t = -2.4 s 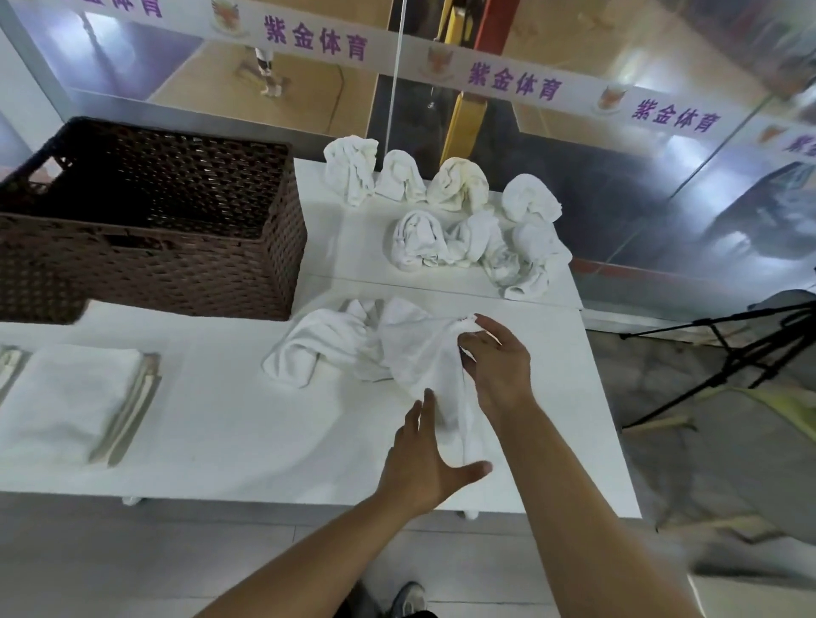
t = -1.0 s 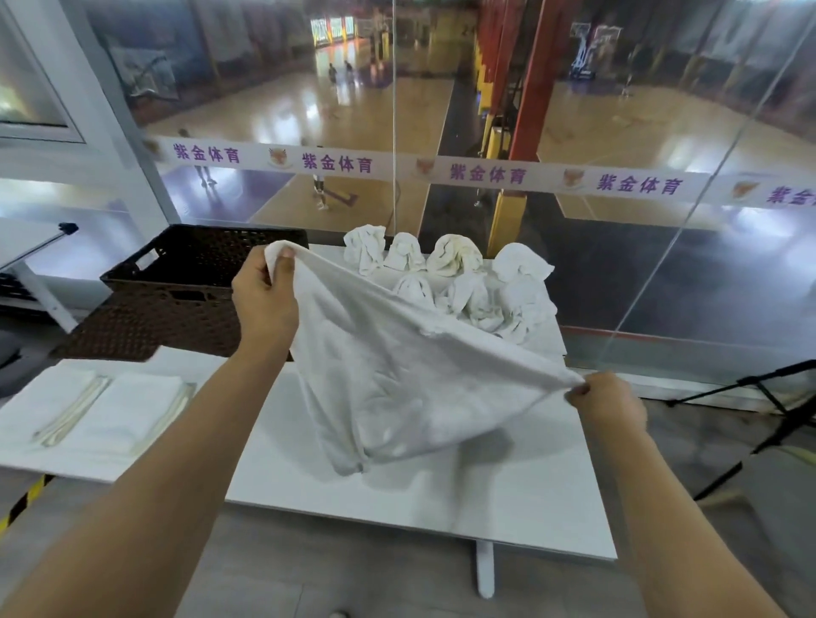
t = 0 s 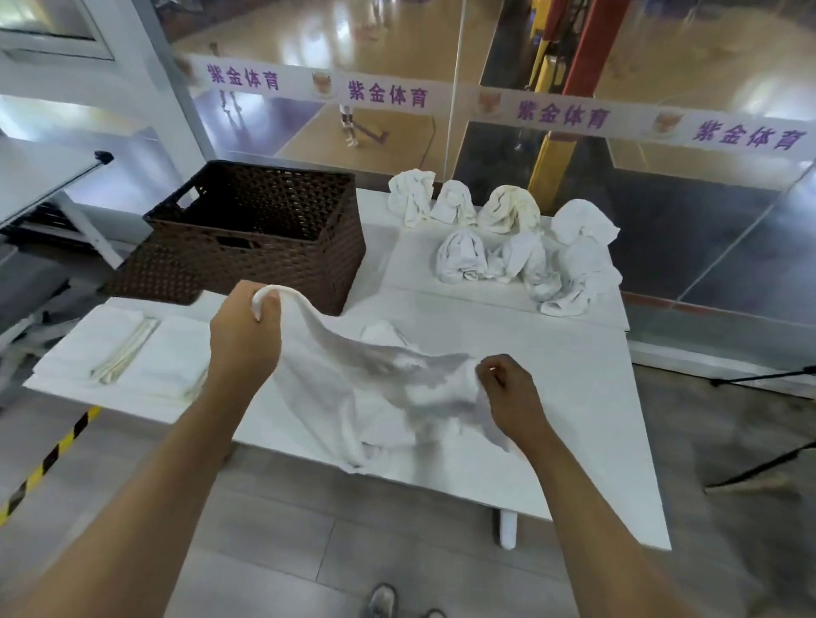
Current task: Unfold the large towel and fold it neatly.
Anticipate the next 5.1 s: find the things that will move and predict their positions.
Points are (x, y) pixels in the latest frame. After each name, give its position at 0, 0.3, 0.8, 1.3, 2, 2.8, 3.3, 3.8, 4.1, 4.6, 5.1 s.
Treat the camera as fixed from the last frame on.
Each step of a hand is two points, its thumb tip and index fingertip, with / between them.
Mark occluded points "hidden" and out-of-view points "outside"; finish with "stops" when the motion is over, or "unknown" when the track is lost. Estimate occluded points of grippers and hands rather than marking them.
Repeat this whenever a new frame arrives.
large white towel with embossed lettering: (376, 389) (397, 401) (414, 397) (367, 422) (370, 444) (363, 586) (442, 431) (454, 403) (456, 405) (468, 393) (467, 389)
left hand: (269, 300)/(272, 302) (439, 359)/(434, 325) (441, 300)/(452, 308) (337, 307)/(353, 313) (156, 310)/(165, 345) (156, 437)/(171, 420) (261, 348)/(270, 343) (328, 310)/(324, 317) (391, 352)/(374, 328) (424, 341)/(407, 313) (394, 316)/(385, 296)
right hand: (484, 371)/(480, 375) (419, 315)/(418, 320) (441, 365)/(443, 316) (380, 410)/(379, 393) (569, 438)/(572, 442) (688, 556)/(668, 529) (630, 378)/(621, 372) (589, 333)/(584, 329) (544, 362)/(562, 345) (537, 361)/(563, 347) (551, 377)/(571, 354)

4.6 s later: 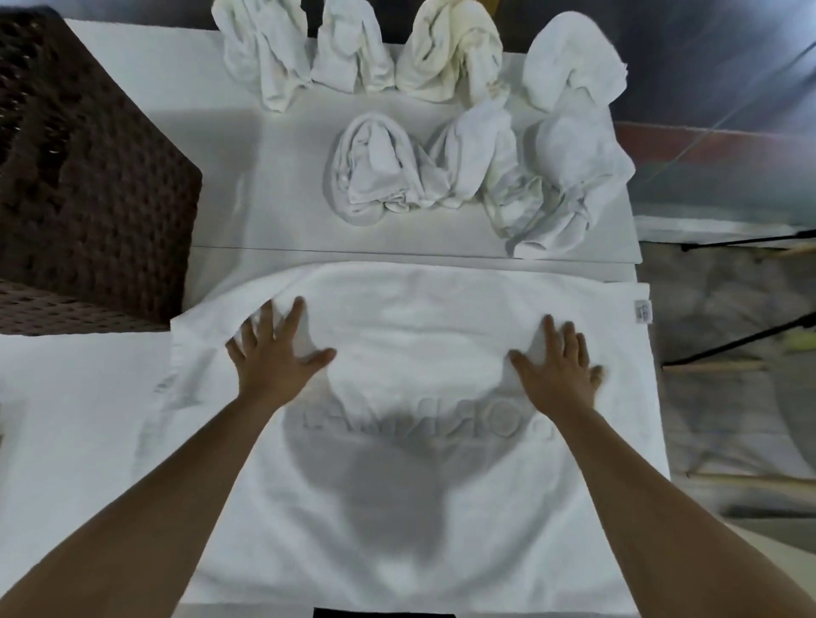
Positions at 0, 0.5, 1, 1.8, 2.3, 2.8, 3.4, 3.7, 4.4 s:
large white towel with embossed lettering: (414, 427) (412, 420) (427, 425) (469, 448) (498, 451) (517, 497) (389, 555) (318, 529) (291, 454)
left hand: (334, 351)/(297, 300) (276, 308)/(253, 271) (357, 386)/(347, 338) (669, 610)/(641, 548) (685, 595)/(667, 569) outside outside outside (99, 602)/(126, 608)
right hand: (514, 350)/(551, 317) (535, 372)/(563, 327) (559, 394)/(570, 344) (672, 403)/(650, 362) (656, 365)/(645, 346) (672, 315)/(656, 290) (453, 262)/(448, 210) (288, 253)/(294, 198) (184, 300)/(182, 258)

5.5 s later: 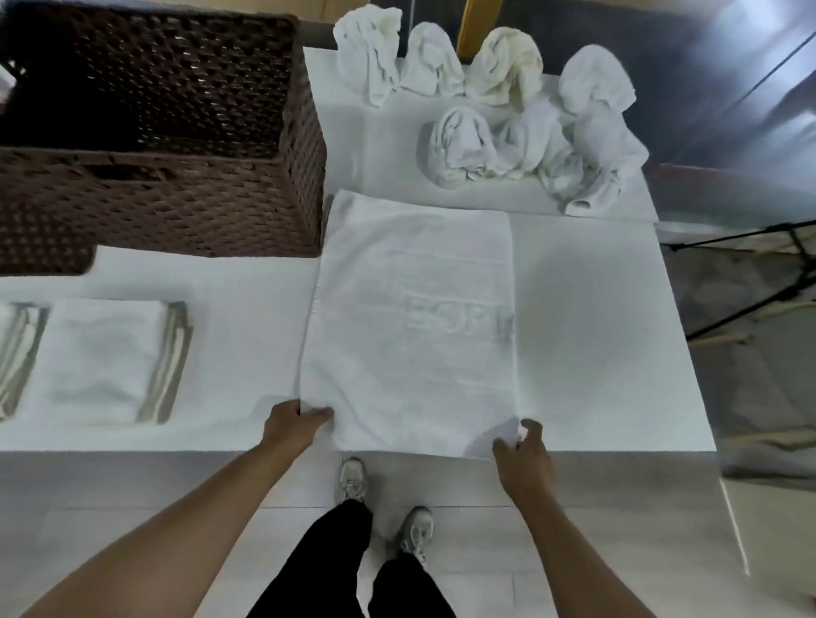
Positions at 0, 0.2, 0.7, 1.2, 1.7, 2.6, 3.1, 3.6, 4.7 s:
large white towel with embossed lettering: (414, 322) (415, 328) (433, 407) (444, 392) (422, 330) (413, 305) (415, 309) (417, 314) (422, 356)
left hand: (331, 409)/(321, 419) (323, 417)/(309, 420) (319, 501)/(298, 469) (324, 453)/(326, 434) (321, 317)/(318, 320) (320, 255)/(314, 271) (338, 269)/(311, 260) (407, 369)/(405, 344) (393, 462)/(407, 425)
right hand: (501, 442)/(518, 430) (510, 447)/(511, 460) (548, 515)/(555, 495) (573, 424)/(574, 412) (548, 298)/(546, 302) (500, 259)/(503, 267) (496, 271)/(494, 240) (485, 319)/(483, 293) (460, 459)/(474, 422)

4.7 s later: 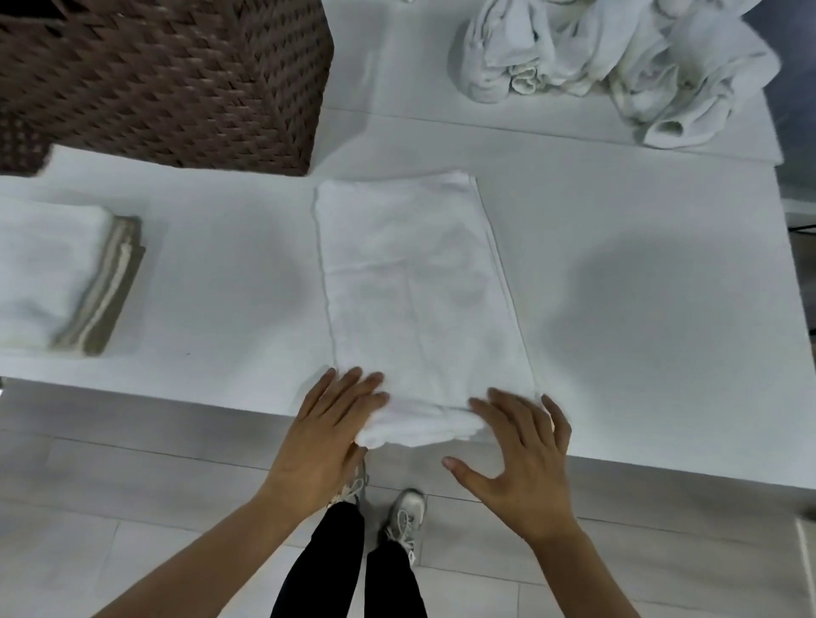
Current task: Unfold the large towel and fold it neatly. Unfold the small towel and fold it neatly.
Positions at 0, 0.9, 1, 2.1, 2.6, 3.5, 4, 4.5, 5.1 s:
large white towel with embossed lettering: (414, 306) (390, 326) (387, 323) (379, 313) (259, 289) (236, 249) stops
left hand: (364, 441)/(386, 396) (328, 340)/(317, 299) (316, 326)/(307, 297) (341, 331)/(335, 291) (240, 367)/(210, 327) (226, 347)/(221, 313) (264, 261)/(267, 216) (420, 137)/(429, 131) (529, 69)/(540, 32)
right hand: (452, 450)/(478, 404) (459, 312)/(464, 294) (457, 302)/(461, 286) (397, 373)/(404, 341) (324, 308)/(301, 277) (282, 297)/(273, 260) (372, 236)/(369, 177) (530, 160)/(533, 112) (592, 96)/(590, 70)

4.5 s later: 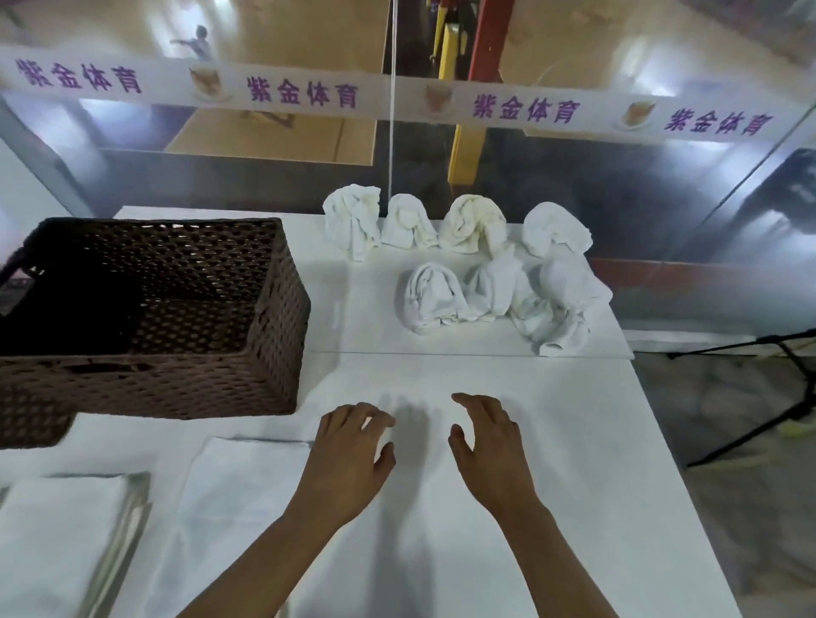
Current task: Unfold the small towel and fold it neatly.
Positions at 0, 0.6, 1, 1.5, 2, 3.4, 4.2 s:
small white towel: (435, 297) (435, 297) (434, 302) (427, 353) (422, 389) (457, 423) (419, 267)
left hand: (386, 445)/(391, 429) (451, 330)/(454, 304) (425, 334)/(429, 314) (414, 401)/(420, 388) (411, 424)/(400, 414) (381, 291)/(352, 322) (317, 41)/(320, 54)
right hand: (459, 434)/(455, 401) (495, 349)/(490, 330) (489, 352)/(484, 336) (472, 365)/(477, 334) (481, 360)/(482, 359) (507, 418)/(530, 415) (596, 70)/(596, 74)

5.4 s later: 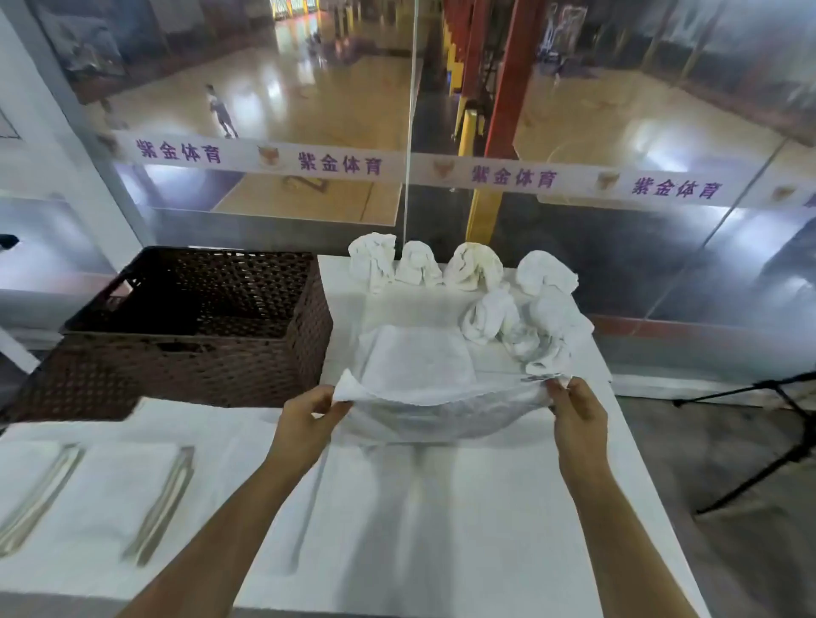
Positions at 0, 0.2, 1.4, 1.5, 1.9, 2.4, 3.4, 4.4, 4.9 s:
small white towel: (427, 395) (445, 463) (445, 476) (446, 472) (442, 460) (434, 455) (434, 472) (470, 560) (466, 515)
left hand: (349, 404)/(350, 411) (365, 484)/(336, 509) (363, 437)/(356, 465) (364, 428)/(357, 454) (357, 416)/(355, 432) (354, 405)/(358, 415) (380, 543)/(363, 526) outside (380, 531)/(378, 518)
right hand: (549, 381)/(546, 397) (572, 451)/(570, 464) (521, 412)/(523, 419) (515, 404)/(515, 411) (491, 385)/(488, 385) (478, 379)/(477, 382) (525, 521)/(528, 525) outside (539, 488)/(542, 484)

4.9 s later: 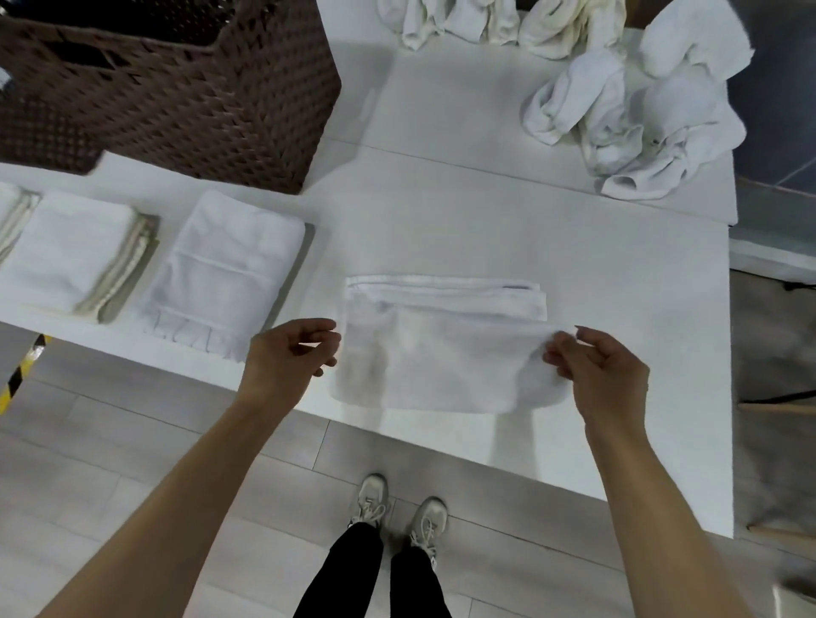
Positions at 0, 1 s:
left hand: (331, 341)/(332, 326) (364, 280)/(353, 279)
right hand: (561, 335)/(567, 330) (543, 286)/(551, 287)

